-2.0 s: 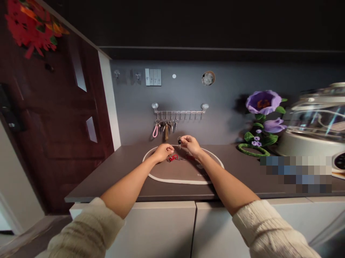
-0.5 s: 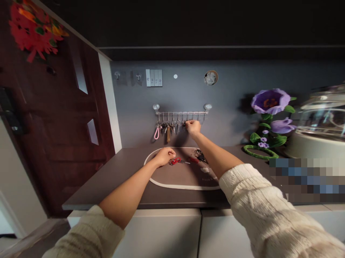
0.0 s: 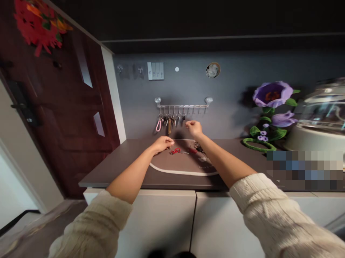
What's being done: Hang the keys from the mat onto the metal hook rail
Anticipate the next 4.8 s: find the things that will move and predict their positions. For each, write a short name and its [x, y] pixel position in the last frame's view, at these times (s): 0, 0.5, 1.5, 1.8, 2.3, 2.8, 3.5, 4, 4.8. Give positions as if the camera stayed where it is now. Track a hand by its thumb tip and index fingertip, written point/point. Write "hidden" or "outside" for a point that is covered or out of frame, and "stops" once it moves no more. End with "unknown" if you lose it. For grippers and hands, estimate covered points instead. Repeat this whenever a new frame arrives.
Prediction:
keys with red strap: [176, 151] [176, 151] [174, 147] [173, 145] [173, 141] [178, 142] [187, 127] [190, 118] [188, 119]
left hand: [175, 144]/[174, 144] [174, 152]/[174, 149] [174, 141]/[172, 141] [172, 138]/[170, 138] [170, 136]/[170, 136] [176, 139]/[173, 139] [185, 133]/[183, 134] [185, 138]/[186, 140] [186, 141]/[185, 143]

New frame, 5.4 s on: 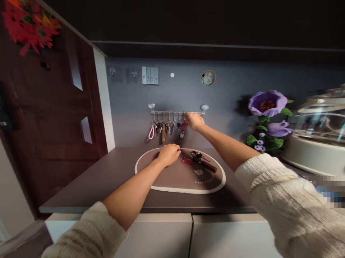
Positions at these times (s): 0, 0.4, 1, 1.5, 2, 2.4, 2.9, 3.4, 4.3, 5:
key bunch with dark brown fob: [204, 162] [204, 162] [204, 162] [196, 157] [199, 161] [200, 161] [197, 157] [199, 157] [201, 158] [198, 132]
left hand: [180, 151]/[180, 153] [181, 152]/[182, 153] [185, 151]/[188, 151] [188, 154]/[190, 154] [191, 153]/[191, 153] [193, 150]/[192, 150] [189, 144]/[191, 147] [187, 141]/[189, 142] [192, 140]/[192, 141] [183, 142]/[184, 146]
right hand: [187, 121]/[185, 116] [188, 121]/[186, 119] [194, 147]/[193, 148] [195, 156]/[195, 158] [197, 150]/[195, 151] [195, 145]/[195, 148] [198, 142]/[198, 145] [196, 145]/[195, 144] [196, 144]/[195, 145] [196, 118]/[196, 124]

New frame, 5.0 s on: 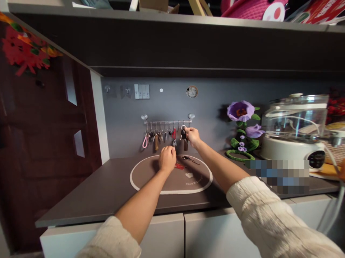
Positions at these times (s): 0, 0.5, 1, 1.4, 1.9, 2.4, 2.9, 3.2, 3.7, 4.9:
black and silver key bunch: [189, 159] [189, 159] [189, 159] [189, 159] [189, 159] [184, 158] [184, 159] [185, 157] [183, 156] [189, 136]
left hand: [173, 148]/[175, 152] [173, 149]/[174, 152] [173, 149]/[174, 153] [173, 150]/[174, 153] [176, 154]/[178, 156] [177, 157]/[179, 157] [177, 157]/[179, 157] [178, 155]/[180, 155] [180, 151]/[181, 151] [175, 151]/[176, 152]
right hand: [184, 125]/[185, 131] [181, 127]/[181, 130] [181, 127]/[180, 131] [183, 131]/[182, 133] [187, 152]/[187, 153] [183, 157]/[181, 157] [185, 154]/[184, 156] [185, 149]/[183, 151] [182, 147]/[181, 149] [189, 131]/[190, 134]

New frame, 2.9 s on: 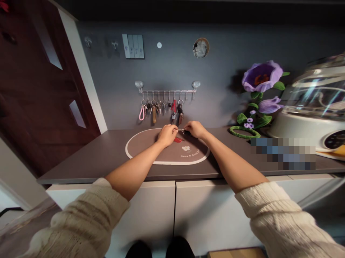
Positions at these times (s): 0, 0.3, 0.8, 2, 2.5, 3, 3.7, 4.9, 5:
black and silver key bunch: [183, 132] [184, 130] [181, 129] [191, 108] [188, 106] [188, 110] stops
left hand: [176, 130]/[178, 130] [177, 129]/[179, 129] [179, 124]/[181, 125] [174, 124]/[176, 126] [172, 125]/[174, 127] [171, 126]/[173, 127] [171, 128]/[173, 128] [172, 131]/[174, 131] [173, 130]/[175, 131]
right hand: [185, 128]/[184, 130] [186, 123]/[184, 125] [182, 120]/[180, 122] [192, 103]/[193, 106] [191, 98]/[190, 99] [188, 102]/[189, 104] [187, 116]/[187, 116] [176, 134]/[178, 135] [176, 133]/[178, 134]

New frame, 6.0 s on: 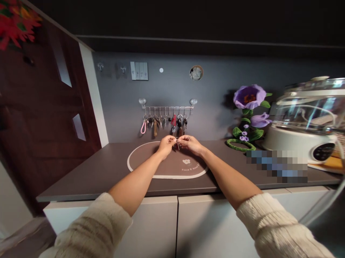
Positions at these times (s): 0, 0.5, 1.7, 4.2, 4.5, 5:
key bunch with dark brown fob: [180, 125] [180, 125] [180, 125] [180, 121] [183, 118] [184, 110]
black and silver key bunch: [185, 123] [185, 123] [185, 123] [185, 118] [188, 117] [188, 103]
key with red tag: [177, 144] [183, 138] [193, 122] [189, 118] [193, 117] [192, 104]
keys with pink loop: [143, 127] [143, 127] [143, 127] hidden [146, 122] [148, 106]
keys with tan leather strap: [155, 128] [155, 128] [155, 128] hidden [155, 126] [154, 114]
silver keys on ring: [160, 123] [160, 123] [160, 123] hidden [158, 120] [160, 107]
right hand: [178, 141]/[179, 141] [183, 133]/[185, 135] [192, 117]/[193, 118] [176, 121]/[193, 116] [181, 119]/[194, 112] [183, 108]/[190, 102]

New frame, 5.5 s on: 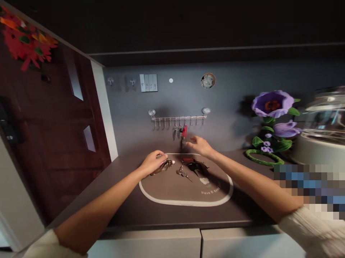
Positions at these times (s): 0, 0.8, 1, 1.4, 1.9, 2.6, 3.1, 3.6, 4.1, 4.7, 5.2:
black-headed key: [181, 132] [184, 116] [181, 116] hidden hidden hidden hidden hidden hidden hidden hidden
keys with red strap: [184, 134] [188, 117] [186, 117] [201, 173] [201, 173] hidden hidden hidden hidden hidden hidden
keys with pink loop: [168, 162] [164, 162] [164, 162] [164, 162] [164, 162] [164, 162] [164, 162] [160, 165] [161, 164] [162, 158] [162, 153]
keys with tan leather strap: [160, 169] hidden hidden hidden hidden hidden [145, 186] stops
small silver key: [175, 133] [179, 123] [178, 120] hidden hidden hidden hidden hidden hidden hidden hidden
left hand: [167, 156]/[167, 157] [173, 176]/[174, 163] [169, 166]/[169, 159] [169, 162]/[169, 164] [161, 140]/[158, 162] [151, 148]/[149, 168] [157, 145]/[158, 147] [160, 157]/[161, 158] [161, 161]/[161, 165] [158, 154]/[162, 156] [158, 150]/[162, 151]
right hand: [186, 143]/[189, 140] [180, 117]/[181, 119] [178, 120]/[180, 122] [191, 154]/[186, 149] [192, 136]/[201, 160] [198, 146]/[199, 167] [172, 144]/[172, 147] [172, 157]/[170, 157] [171, 159]/[169, 160] [170, 159]/[169, 159] [170, 155]/[168, 152]

